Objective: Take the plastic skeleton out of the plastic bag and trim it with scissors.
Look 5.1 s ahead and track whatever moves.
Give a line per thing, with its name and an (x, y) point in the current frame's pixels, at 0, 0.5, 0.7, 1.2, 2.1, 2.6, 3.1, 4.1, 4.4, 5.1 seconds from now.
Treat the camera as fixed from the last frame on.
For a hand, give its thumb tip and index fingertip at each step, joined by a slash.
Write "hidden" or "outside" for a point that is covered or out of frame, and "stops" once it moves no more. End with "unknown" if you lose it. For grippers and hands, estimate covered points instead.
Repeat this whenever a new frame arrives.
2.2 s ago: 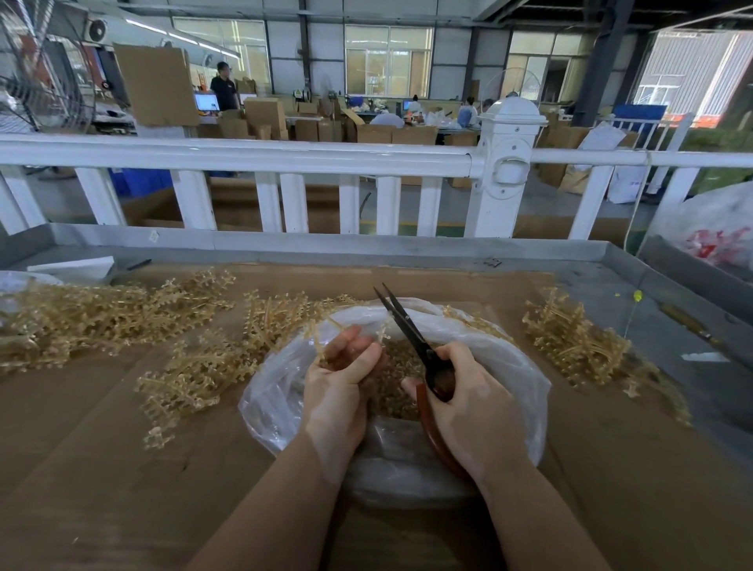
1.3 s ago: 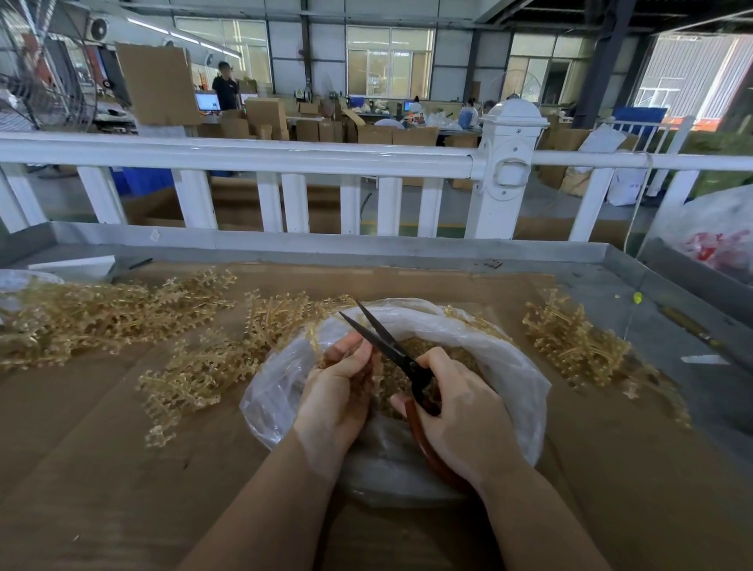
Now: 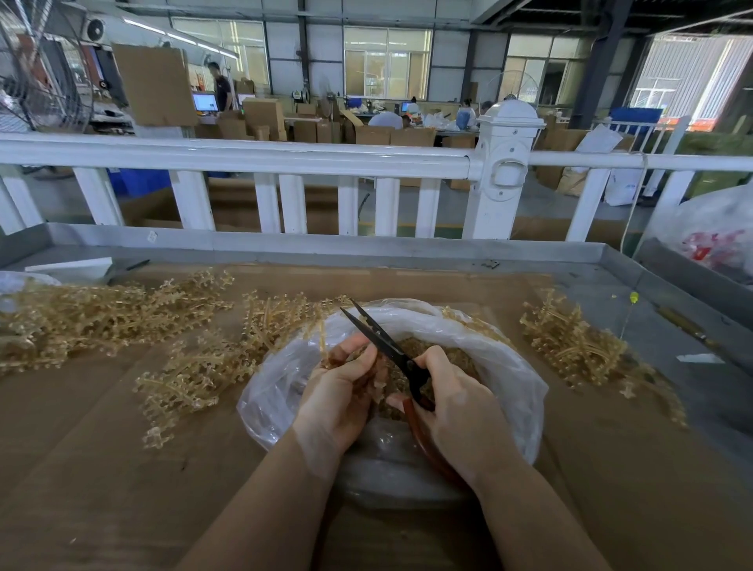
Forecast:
golden plastic branch skeleton: (353, 340) (354, 341) (355, 342) (353, 342) (355, 340) (349, 329) (362, 342) (364, 328) (356, 328) (343, 331)
left hand: (380, 356)/(384, 336) (378, 358)/(379, 340) (376, 359)/(373, 343) (376, 359)/(375, 340) (343, 333)/(364, 325) (368, 345)/(364, 338) (386, 353)/(381, 345) (391, 364)/(397, 334) (378, 360)/(368, 341) (367, 358)/(357, 338)

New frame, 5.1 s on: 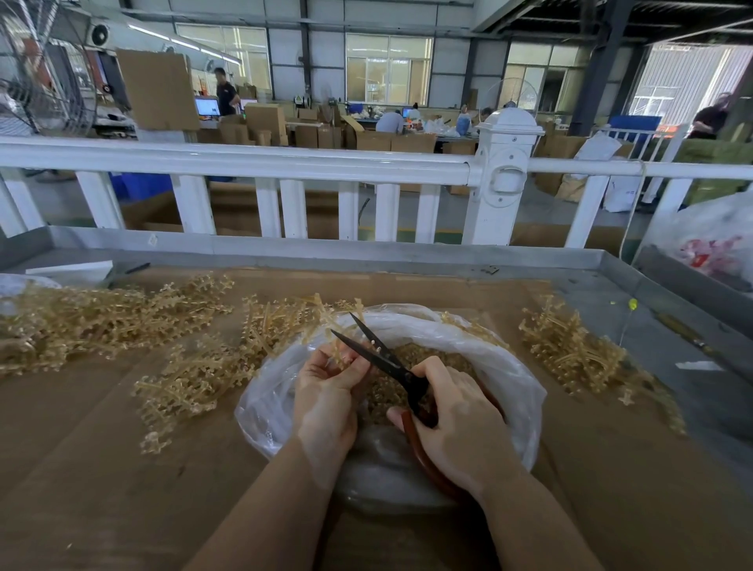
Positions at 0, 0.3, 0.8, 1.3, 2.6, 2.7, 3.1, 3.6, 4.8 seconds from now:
golden plastic branch skeleton: (342, 336) (344, 335) (340, 329) (339, 332) (353, 336) stops
left hand: (366, 363)/(356, 343) (367, 365)/(359, 345) (367, 361)/(364, 346) (368, 363)/(366, 350) (364, 352)/(359, 349) (365, 352)/(362, 349) (370, 356)/(363, 352) (369, 357)/(362, 348) (369, 354)/(373, 350)

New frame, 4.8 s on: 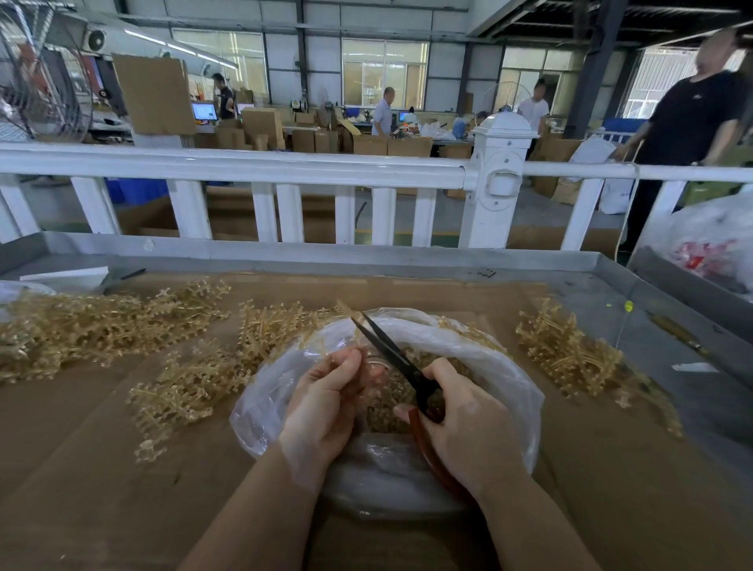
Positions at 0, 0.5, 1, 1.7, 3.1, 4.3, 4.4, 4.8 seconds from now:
black scissors with red-brown handles: (424, 386) (410, 391) (412, 390) (411, 392) (409, 392) (411, 394) (411, 392) (417, 386)
golden plastic branch skeleton: (353, 344) (347, 349) (357, 355) (359, 354) (348, 361) (351, 358) (351, 356) (332, 351)
left hand: (365, 360)/(369, 355) (352, 359)/(352, 354) (367, 363)/(376, 356) (372, 360)/(379, 361) (351, 361)/(360, 353) stops
right hand: (393, 408)/(418, 384) (381, 413)/(404, 385) (383, 411)/(405, 380) (384, 403)/(404, 371) (380, 415)/(403, 383) (380, 415)/(406, 382) (380, 414)/(407, 385) (382, 406)/(410, 384)

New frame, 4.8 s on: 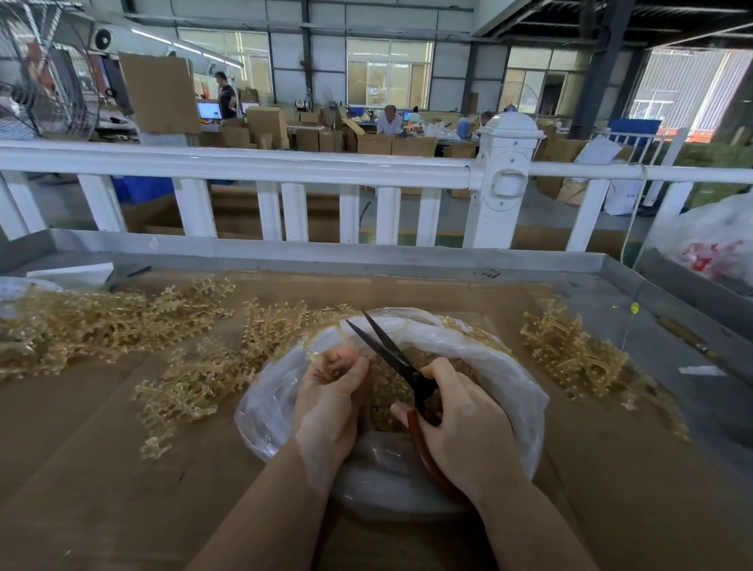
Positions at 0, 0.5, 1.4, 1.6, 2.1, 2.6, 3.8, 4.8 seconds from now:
golden plastic branch skeleton: (337, 350) (346, 342) (346, 343) (347, 343) (359, 341) (359, 333) (351, 333) (350, 333)
left hand: (369, 363)/(362, 354) (362, 355)/(355, 348) (360, 355)/(352, 350) (360, 355)/(352, 348) (375, 374)/(377, 344) (365, 361)/(364, 349) (365, 361)/(364, 338) (371, 367)/(359, 333)

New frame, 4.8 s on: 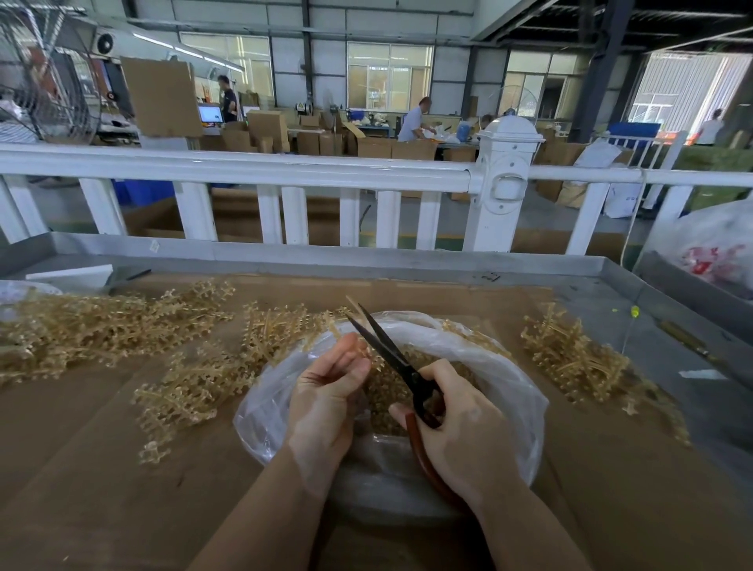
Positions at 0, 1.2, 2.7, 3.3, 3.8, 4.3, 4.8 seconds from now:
left hand: (370, 371)/(359, 336) (370, 373)/(341, 350) (373, 380)/(361, 356) (373, 383)/(365, 355) (376, 381)/(370, 360) (367, 376)/(365, 350) (365, 357)/(369, 354)

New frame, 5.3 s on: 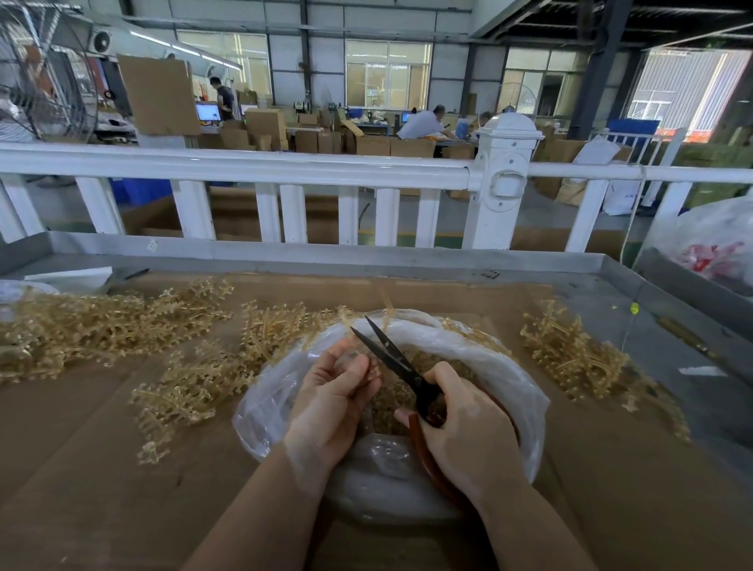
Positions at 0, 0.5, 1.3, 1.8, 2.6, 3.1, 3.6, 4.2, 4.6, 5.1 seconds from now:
golden plastic branch skeleton: (360, 334) (355, 338) (368, 346) (374, 349) (381, 347) (372, 350) (368, 349) (370, 347) stops
left hand: (367, 361)/(366, 340) (353, 347)/(362, 346) (357, 360)/(364, 358) (369, 364)/(377, 367) (378, 366)/(387, 360) (366, 365)/(371, 359) (367, 364)/(374, 356) stops

